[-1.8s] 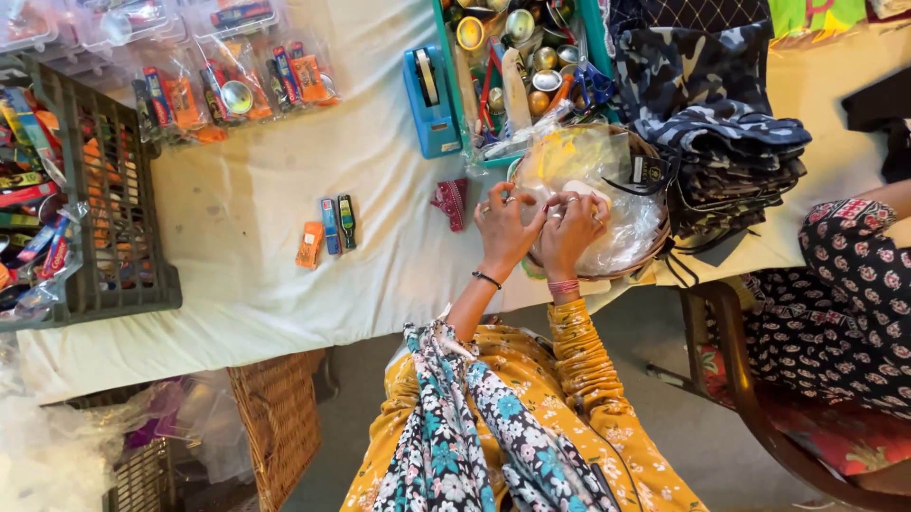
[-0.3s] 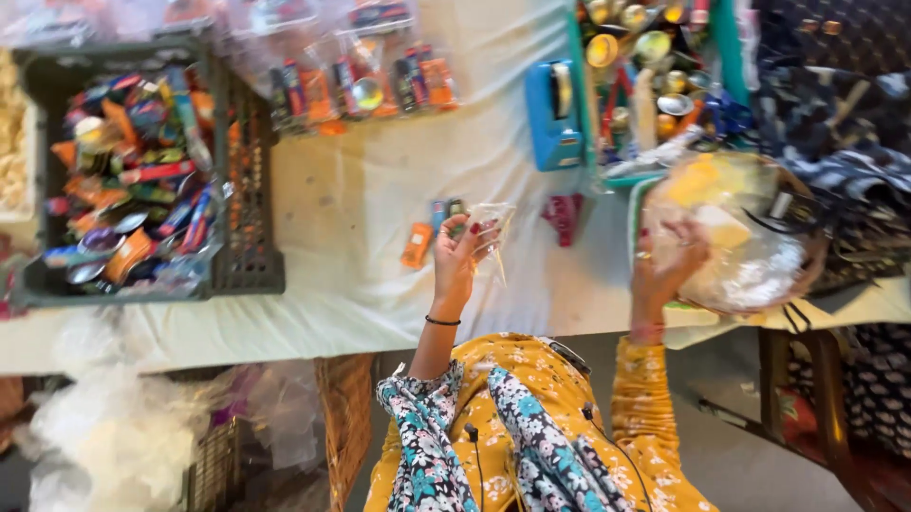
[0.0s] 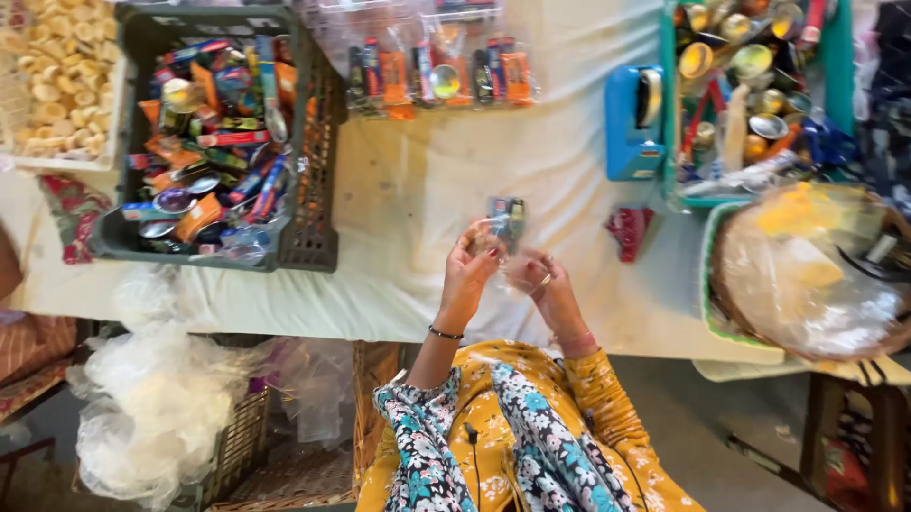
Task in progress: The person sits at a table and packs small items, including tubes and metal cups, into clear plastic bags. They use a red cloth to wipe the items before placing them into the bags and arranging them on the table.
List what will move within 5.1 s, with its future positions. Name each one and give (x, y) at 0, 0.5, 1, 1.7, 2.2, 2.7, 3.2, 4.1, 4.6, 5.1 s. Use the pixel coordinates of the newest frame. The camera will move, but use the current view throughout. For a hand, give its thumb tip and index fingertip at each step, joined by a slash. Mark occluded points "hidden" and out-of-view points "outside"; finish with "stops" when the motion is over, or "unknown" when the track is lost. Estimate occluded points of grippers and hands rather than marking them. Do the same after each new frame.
clear plastic bag: (501, 265) (459, 275) (427, 263) (448, 260) (458, 279) (459, 291) (451, 276) (465, 277) (461, 287) (462, 290)
black and green tube: (517, 218) (517, 218) (517, 218) (526, 236) (488, 247) (454, 276) (421, 276) (438, 282) (446, 274) (447, 275)
blue and red toothpaste box: (498, 218) (498, 218) (498, 218) (498, 218) (498, 218) (498, 218) (498, 218) (546, 219) (517, 236) (519, 241)
left hand: (489, 252)/(481, 223) (417, 244)/(416, 231) (412, 251)/(416, 249) (439, 254)/(441, 252) (454, 267)/(457, 262) (471, 278)/(476, 272) (433, 251)/(431, 243) (452, 266)/(457, 257) (461, 281)/(461, 272) (463, 284)/(463, 274)
right hand: (534, 265)/(526, 251) (505, 263)/(510, 264) (499, 245)/(506, 240) (532, 237)/(541, 232) (511, 234)/(514, 229) (456, 249)/(465, 249) (492, 237)/(501, 230) (534, 242)/(522, 232) (498, 251)/(532, 207) (505, 250)/(537, 206)

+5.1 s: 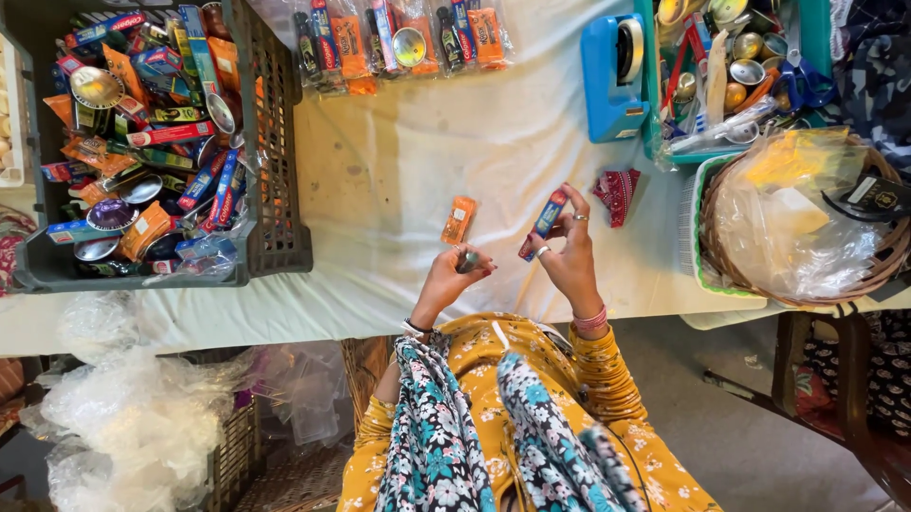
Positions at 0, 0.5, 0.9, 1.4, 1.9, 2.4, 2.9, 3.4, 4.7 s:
clear plastic bag: (484, 279) (491, 289) (477, 282) (452, 258) (460, 264) (471, 265) (482, 266) (476, 249) (430, 56)
black and green tube: (465, 263) (472, 284) (456, 277) (425, 265) (438, 262) (457, 261) (460, 266) (455, 250) (405, 72)
blue and red toothpaste box: (544, 223) (505, 246) (473, 264) (442, 267) (456, 267) (468, 270) (477, 271) (474, 253) (421, 68)
orange sachet: (458, 220) (458, 220) (458, 220) (458, 220) (533, 195) (499, 232) (497, 262) (495, 249) (444, 68)
left hand: (485, 271)/(484, 262) (491, 270)/(500, 257) (474, 260)/(480, 252) (441, 241)/(440, 227) (459, 247)/(459, 230) (479, 259)/(481, 242) (483, 262)/(487, 245) (477, 245)/(483, 225) (407, 85)/(400, 71)
right hand: (533, 235)/(567, 186) (513, 239)/(522, 213) (483, 237)/(482, 228) (479, 233)/(482, 188) (535, 201)/(534, 193) (517, 236)/(501, 224) (502, 251)/(497, 243) (504, 243)/(537, 187) (464, 62)/(467, 48)

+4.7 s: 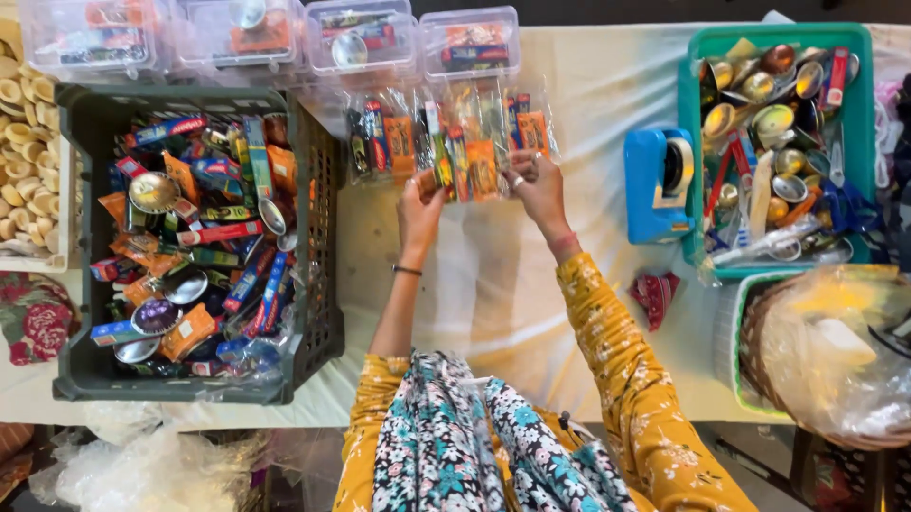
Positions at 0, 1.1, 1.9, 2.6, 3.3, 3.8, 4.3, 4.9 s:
clear plastic bag: (467, 149) (439, 128) stops
black and green tube: (441, 164) (412, 134) stops
blue and red toothpaste box: (458, 164) (426, 127) stops
orange sachet: (483, 168) (453, 134) stops
left hand: (446, 186)/(439, 170) (470, 270)/(448, 238) (235, 241)/(214, 227) (245, 231)/(227, 220) (184, 223)/(198, 244) (236, 249)/(223, 199) (251, 192)/(218, 178) (256, 187)/(255, 189)
right hand: (505, 171)/(509, 157) (526, 316)/(530, 290) (525, 339)/(528, 317) stops

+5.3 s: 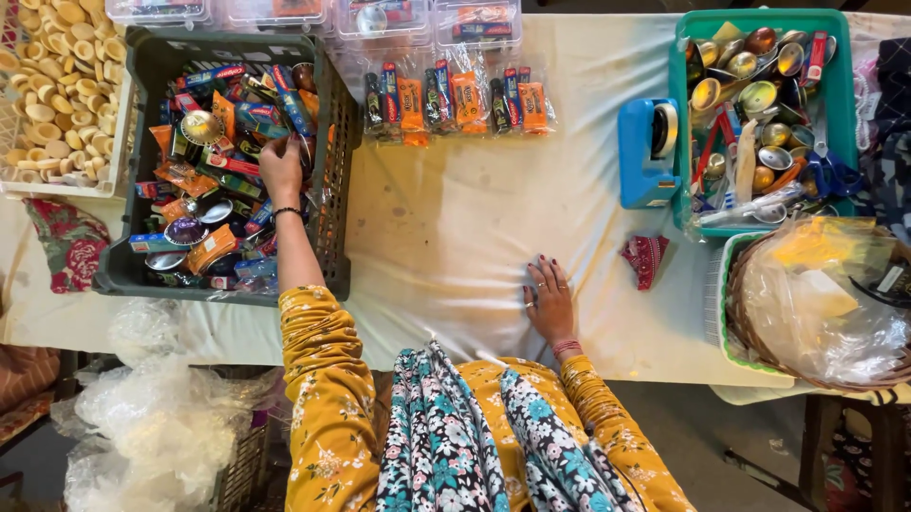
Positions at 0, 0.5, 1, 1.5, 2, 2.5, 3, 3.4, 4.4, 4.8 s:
black and green tube: hidden hidden hidden hidden hidden (246, 135) (501, 278) (511, 274) stops
small metal cup: hidden hidden hidden hidden hidden hidden (503, 339) (513, 373) (488, 307) (510, 313)
left hand: (293, 136)/(290, 137) (285, 138)/(294, 136) (285, 135)/(299, 139) (284, 137)/(292, 136) (286, 131)/(289, 105) (260, 121)/(258, 125) (490, 252)/(499, 256) (506, 243)/(478, 218) (301, 128)/(289, 134) (271, 117)/(262, 124)
right hand: (527, 288)/(531, 265) (527, 288)/(530, 265) (526, 287)/(530, 265) (527, 286)/(530, 263) (526, 286)/(529, 262) (524, 285)/(528, 262) (521, 269)/(507, 259) (517, 283)/(506, 267) (517, 283)/(510, 275) (518, 284)/(512, 273)

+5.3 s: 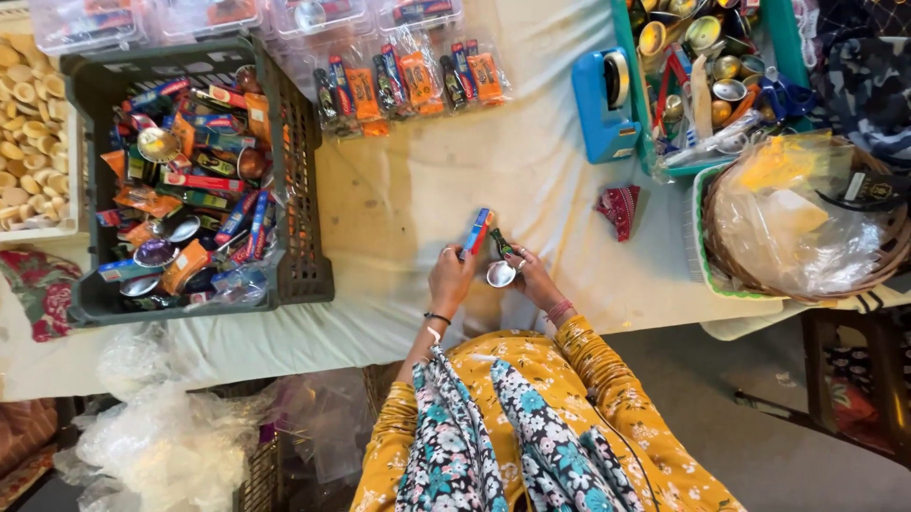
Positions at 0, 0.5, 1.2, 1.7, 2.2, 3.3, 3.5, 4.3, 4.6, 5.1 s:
black and green tube: (503, 245) (515, 247) (535, 240) (534, 234) (531, 243) (535, 239) (537, 239) (519, 249) (511, 246) (524, 268)
small metal cup: (501, 273) (507, 278) (480, 255) stops
blue and red toothpaste box: (477, 232) (486, 245) (448, 234) stops
red patterned cloth: (618, 209) (618, 209) (618, 209) (618, 209) (618, 209) (625, 199) (627, 204) (529, 255) (513, 257) (524, 240)
left hand: (469, 251)/(459, 248) (480, 278)/(462, 259) (487, 282)/(466, 255) (485, 282)/(465, 258) (492, 268)/(466, 242) (559, 267)/(526, 259) (549, 263)/(525, 257) (526, 280)/(519, 284) (520, 280)/(513, 282) (531, 291)/(516, 288)
right hand: (510, 256)/(504, 248) (517, 257)/(511, 250) (540, 242)/(538, 237) (538, 237)/(540, 230) (533, 246)/(539, 237) (614, 203)/(627, 178) (603, 222)/(608, 201) (533, 245)/(537, 230) (512, 254)/(509, 240) (530, 224)/(516, 218)

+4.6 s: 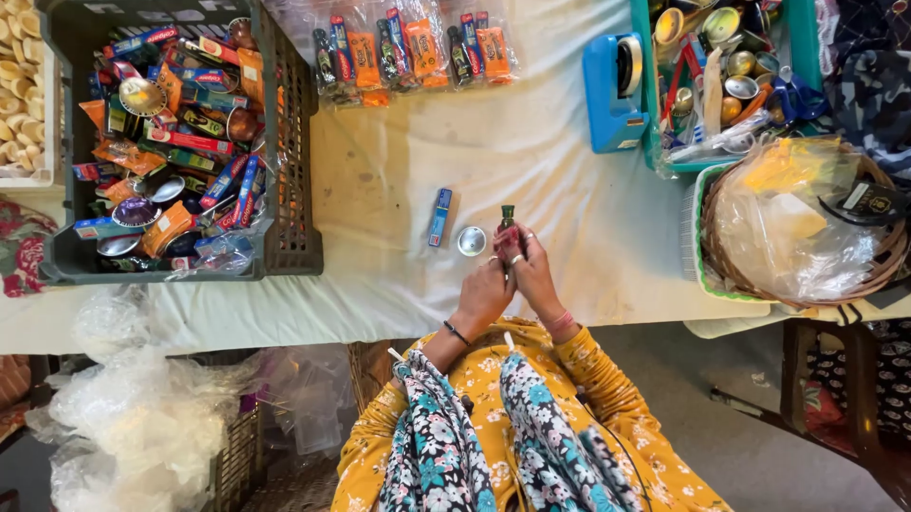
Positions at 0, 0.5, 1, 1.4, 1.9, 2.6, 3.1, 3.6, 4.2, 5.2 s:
black and green tube: (507, 230) (519, 254) (507, 251) (517, 253) (518, 251) (515, 246) (518, 242) (515, 250) (520, 250) (515, 232)
red patterned cloth: (508, 242) (521, 225) (511, 231) (527, 231) (533, 219) (520, 227) (514, 219) (514, 223) (519, 225) (542, 211)
left hand: (515, 266)/(507, 267) (525, 277)/(510, 273) (511, 261)/(512, 276) (510, 266)/(520, 287) (521, 272)/(509, 280) (519, 272)/(505, 277) (519, 275)/(513, 282) (506, 270)/(509, 292) (512, 270)/(515, 287) (496, 259)/(493, 243)
right hand: (508, 238)/(505, 224) (528, 209)/(513, 202) (514, 223)/(509, 210) (538, 209)/(509, 210) (540, 200)/(520, 196) (529, 207)/(529, 193) (534, 199)/(527, 180) (519, 211)/(530, 190) (530, 206)/(519, 193) (550, 188)/(525, 202)

